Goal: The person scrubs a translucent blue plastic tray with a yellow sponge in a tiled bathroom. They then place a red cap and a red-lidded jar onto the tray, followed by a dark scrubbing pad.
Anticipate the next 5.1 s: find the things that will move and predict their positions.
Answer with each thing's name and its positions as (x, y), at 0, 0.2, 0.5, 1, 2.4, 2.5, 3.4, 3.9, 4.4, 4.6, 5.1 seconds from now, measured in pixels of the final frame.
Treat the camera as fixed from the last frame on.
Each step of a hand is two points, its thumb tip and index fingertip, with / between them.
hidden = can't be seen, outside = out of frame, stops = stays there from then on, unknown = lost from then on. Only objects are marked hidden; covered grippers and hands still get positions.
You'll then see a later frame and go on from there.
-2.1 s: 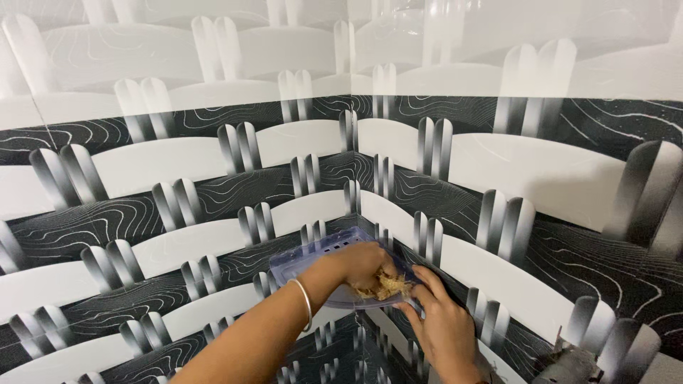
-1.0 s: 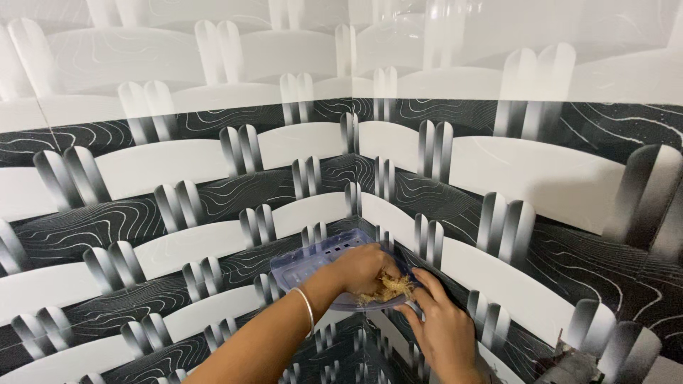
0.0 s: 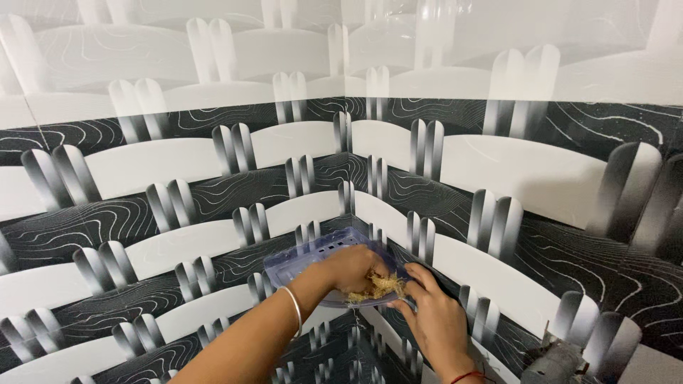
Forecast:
yellow fibrous scrubbing sponge: (381, 286) (377, 287) (380, 286) (387, 285) (381, 270) (381, 269) (377, 262) (373, 275) (377, 283) (370, 285) (348, 283)
left hand: (367, 290)/(381, 284) (364, 288)/(379, 284) (364, 290)/(383, 281) (376, 291)/(390, 277) (378, 276)/(377, 260) (376, 275)/(375, 260) (364, 272)/(360, 261) (355, 284)/(362, 272) (368, 291)/(369, 281) (363, 291)/(369, 279) (340, 288)/(345, 276)

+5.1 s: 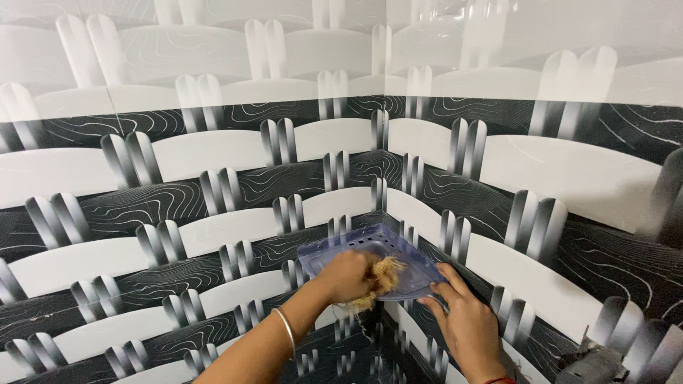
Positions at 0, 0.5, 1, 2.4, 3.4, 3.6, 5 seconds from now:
yellow fibrous scrubbing sponge: (381, 278) (366, 284) (343, 281) (374, 283) (369, 289) (358, 287) (404, 255)
left hand: (373, 283)/(378, 271) (354, 287)/(363, 279) (335, 276)/(344, 274) (363, 286)/(371, 275) (355, 287)/(373, 282) (345, 286)/(366, 282) (398, 264)/(398, 249)

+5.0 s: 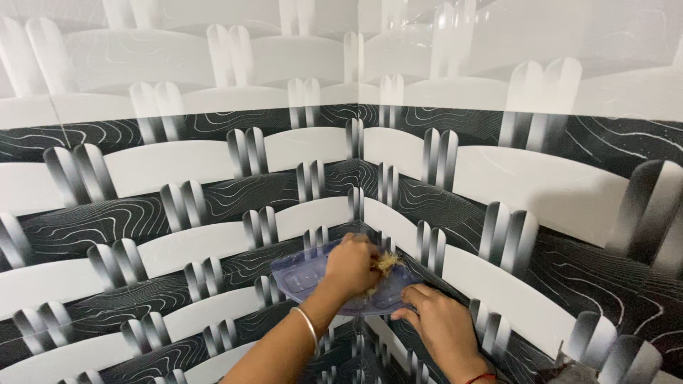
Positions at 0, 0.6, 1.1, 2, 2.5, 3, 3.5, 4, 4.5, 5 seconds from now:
yellow fibrous scrubbing sponge: (383, 266) (387, 271) (384, 270) (394, 278) (390, 282) (317, 266) (331, 290) (365, 296) (324, 298) (311, 291)
left hand: (377, 276)/(377, 259) (380, 276)/(382, 269) (379, 276)/(379, 261) (383, 288)/(390, 276) (378, 285)/(373, 273) (319, 267)/(324, 249) (329, 297)/(322, 290) (367, 305)/(360, 296) (319, 308)/(320, 287) (302, 295)/(304, 281)

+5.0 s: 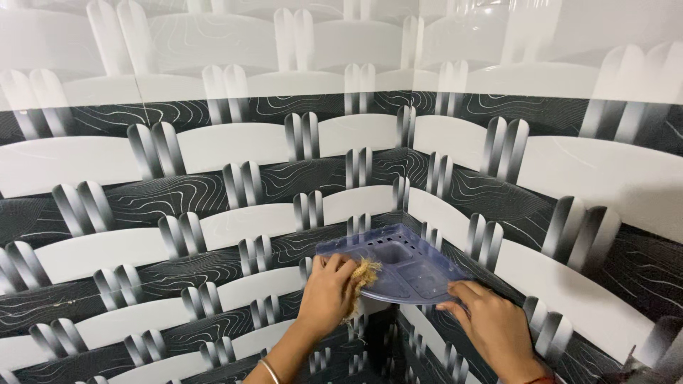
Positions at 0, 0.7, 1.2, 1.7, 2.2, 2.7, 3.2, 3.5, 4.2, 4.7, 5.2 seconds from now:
yellow fibrous scrubbing sponge: (362, 277) (336, 255) (346, 262) (369, 277) (422, 286) (427, 267) (405, 226) (411, 236) (392, 232) (356, 244) (336, 251)
left hand: (353, 280)/(355, 267) (329, 260)/(331, 248) (341, 267)/(339, 257) (364, 285)/(359, 274) (416, 301)/(412, 287) (419, 272)/(414, 260) (396, 232)/(396, 219) (403, 255)/(403, 235) (389, 244)/(378, 236) (354, 233)/(343, 235) (339, 228)/(326, 233)
right hand: (441, 308)/(451, 289) (454, 305)/(449, 286) (460, 304)/(456, 282) (466, 301)/(464, 279) (466, 300)/(469, 280) (448, 302)/(465, 278) (443, 303)/(465, 283) (444, 304)/(465, 283) (444, 298)/(464, 282) (444, 298)/(462, 278) (441, 304)/(462, 285)

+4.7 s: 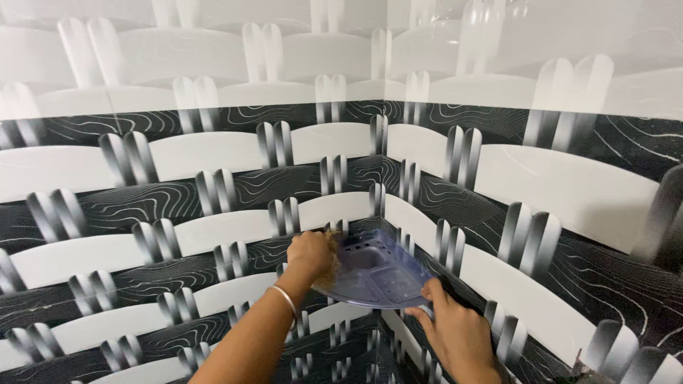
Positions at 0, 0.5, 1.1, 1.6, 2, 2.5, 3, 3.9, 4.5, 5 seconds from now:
yellow fibrous scrubbing sponge: (332, 254) (307, 263) (284, 294) (276, 315) (294, 369) outside outside outside outside outside
left hand: (330, 243)/(320, 245) (311, 237)/(300, 242) (290, 263)/(284, 261) (289, 276)/(296, 273) (310, 291)/(314, 289) (366, 293)/(387, 305) (476, 342)/(481, 317) (519, 324)/(521, 315) (485, 348)/(503, 347) (461, 323)/(470, 319)
right hand: (409, 309)/(429, 290) (405, 315)/(427, 296) (400, 316)/(424, 301) (393, 334)/(419, 311) (346, 375)/(385, 322) outside/(439, 349) outside outside/(597, 367) outside/(619, 383) outside/(626, 382)

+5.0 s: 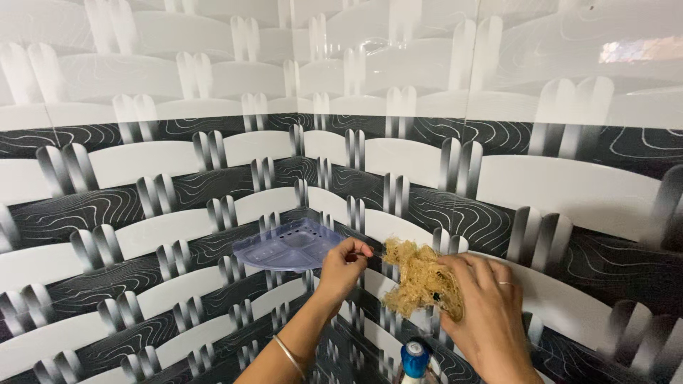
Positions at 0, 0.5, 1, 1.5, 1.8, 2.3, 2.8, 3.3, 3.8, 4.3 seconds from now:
yellow fibrous scrubbing sponge: (419, 281) (397, 281) (385, 292) (385, 292) hidden hidden hidden hidden hidden hidden
left hand: (364, 261)/(369, 256) (334, 262)/(338, 257) (284, 278)/(290, 277) (203, 313)/(214, 312) (149, 339)/(159, 340) outside outside unknown
right hand: (441, 320)/(442, 257) (400, 308)/(400, 261) (338, 304)/(333, 273) (256, 325)/(249, 294) (209, 344)/(197, 311) outside/(101, 374) outside outside unknown

